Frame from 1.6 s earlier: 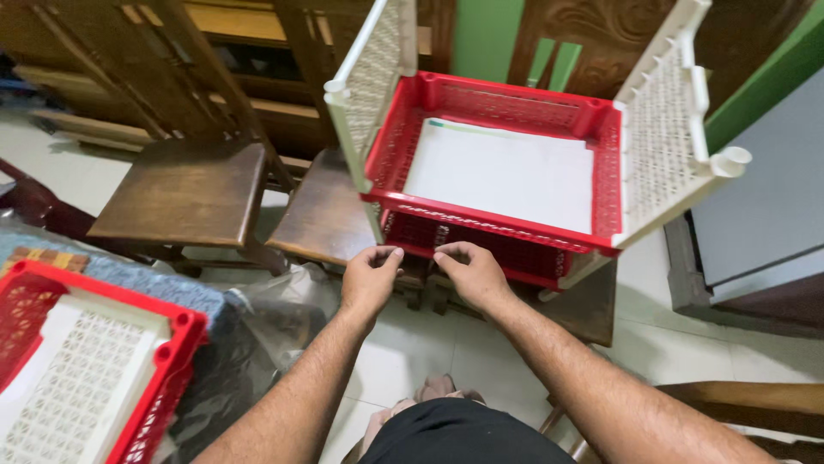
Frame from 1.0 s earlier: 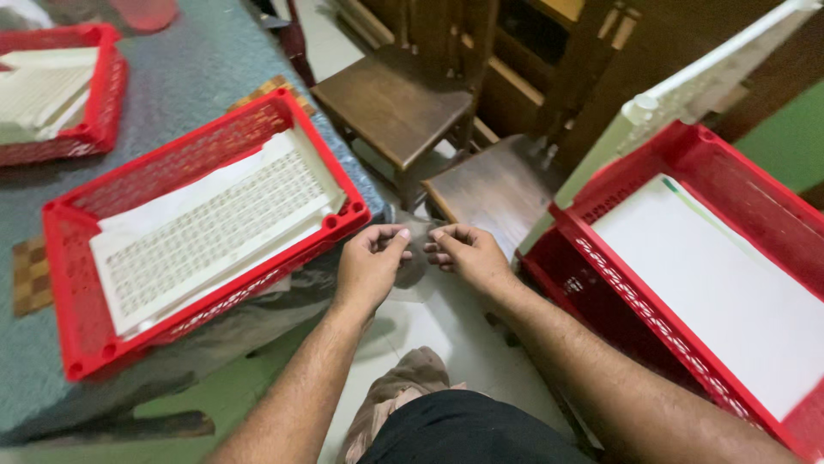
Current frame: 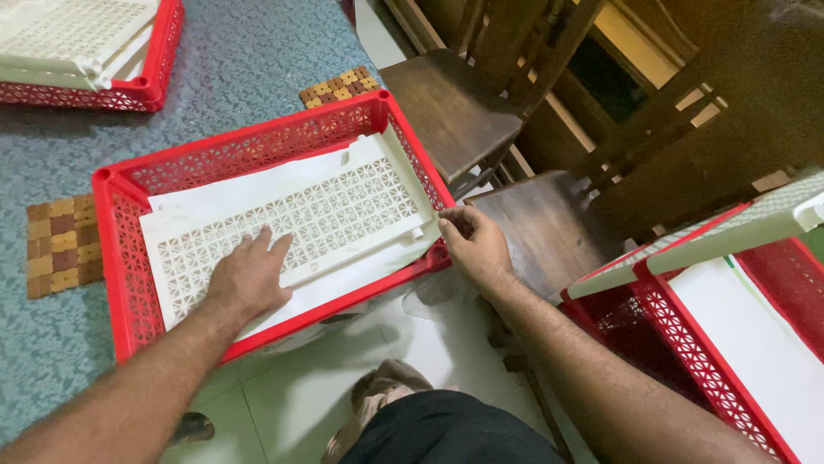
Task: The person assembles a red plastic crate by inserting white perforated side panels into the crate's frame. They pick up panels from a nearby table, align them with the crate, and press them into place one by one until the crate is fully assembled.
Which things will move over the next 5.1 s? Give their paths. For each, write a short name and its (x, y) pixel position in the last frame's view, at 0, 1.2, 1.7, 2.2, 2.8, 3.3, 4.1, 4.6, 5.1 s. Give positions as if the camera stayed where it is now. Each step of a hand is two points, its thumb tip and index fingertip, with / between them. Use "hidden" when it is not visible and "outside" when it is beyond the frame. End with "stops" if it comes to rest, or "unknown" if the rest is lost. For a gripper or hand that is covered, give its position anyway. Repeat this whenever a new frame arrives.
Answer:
long white perforated plastic panel: (288, 232) (469, 61) (732, 289) outside outside outside outside outside outside
left hand: (287, 292)/(287, 235) (512, 25)/(513, 39) (762, 197)/(791, 198) outside outside outside outside outside outside
right hand: (442, 223)/(442, 218) (678, 159)/(684, 148) outside outside outside outside outside outside outside

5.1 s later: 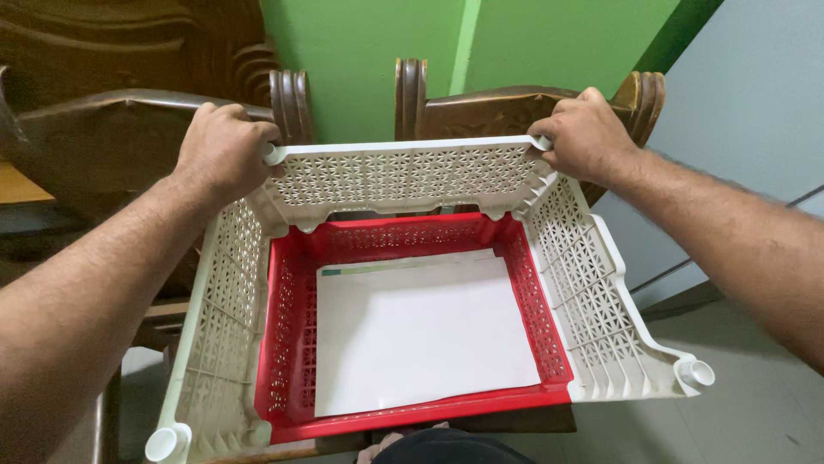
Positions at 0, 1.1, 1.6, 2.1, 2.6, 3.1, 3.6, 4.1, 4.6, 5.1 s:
long white perforated plastic panel: (406, 178) (397, 179) (397, 179) (397, 182) (396, 184) (398, 187) (395, 187) (385, 188) (381, 184) (384, 179)
left hand: (280, 173)/(272, 150) (356, 206)/(346, 191) (322, 233)/(332, 258) (294, 230)/(298, 240) (296, 232)/(298, 239) (299, 235)/(301, 236) (390, 239)/(384, 254) (487, 218)/(490, 239) (489, 212)/(494, 225) (495, 210)/(489, 228)
right hand: (528, 160)/(536, 146) (489, 201)/(504, 180) (495, 218)/(492, 225) (502, 222)/(498, 218) (495, 218)/(490, 223) (495, 222)/(492, 217) (491, 217)/(489, 223) (493, 219)/(488, 224) (494, 209)/(493, 225) (498, 209)/(496, 223)

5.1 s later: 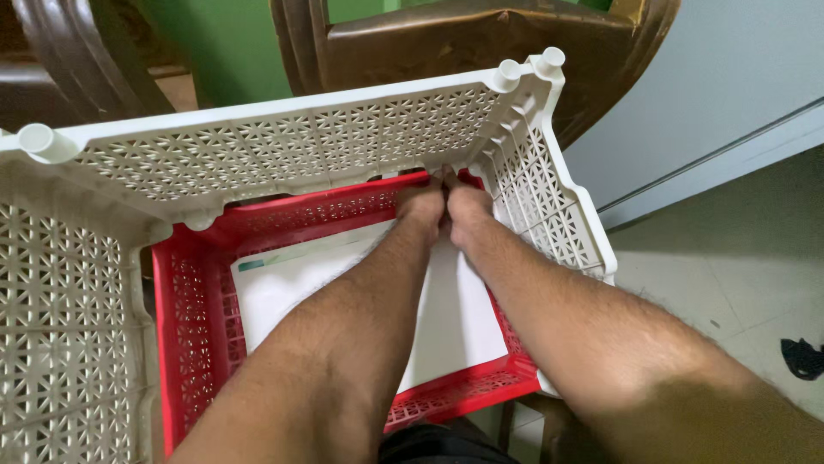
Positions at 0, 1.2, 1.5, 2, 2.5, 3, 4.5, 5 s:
long white perforated plastic panel: (299, 148) (296, 156) (299, 155) (296, 148) (306, 147) (301, 149) (361, 130) (357, 132)
left hand: (443, 168)/(438, 187) (442, 172)/(443, 190) (423, 192)/(421, 210) (394, 149)/(388, 136) (386, 107)/(368, 95) (379, 110)/(362, 99) (235, 216)/(254, 222) (237, 218)/(245, 226)
right hand: (446, 167)/(446, 181) (446, 175)/(447, 183) (445, 180)/(446, 191) (440, 111)/(444, 137) outside outside (238, 211)/(239, 231) (245, 216)/(241, 230)

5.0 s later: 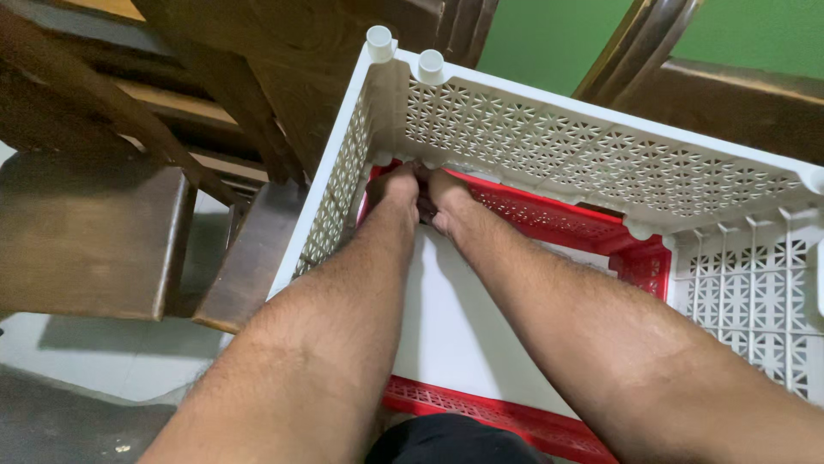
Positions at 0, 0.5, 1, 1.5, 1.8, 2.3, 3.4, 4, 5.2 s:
long white perforated plastic panel: (579, 148) (583, 151) (578, 159) (576, 151) (583, 151) (583, 154) (576, 142) (575, 153) (584, 171)
left hand: (418, 164)/(416, 173) (421, 166)/(422, 175) (416, 165)/(419, 174) (402, 157)/(404, 169) (406, 157)/(413, 168) (396, 171)/(415, 175) (403, 154)/(413, 168) (410, 154)/(413, 172) (627, 31)/(589, 26)
right hand: (418, 163)/(408, 174) (419, 160)/(401, 172) (410, 162)/(397, 170) (412, 162)/(406, 171) (412, 158)/(398, 171) (416, 166)/(419, 183) (411, 156)/(402, 179) (417, 162)/(406, 163) (767, 79)/(745, 78)

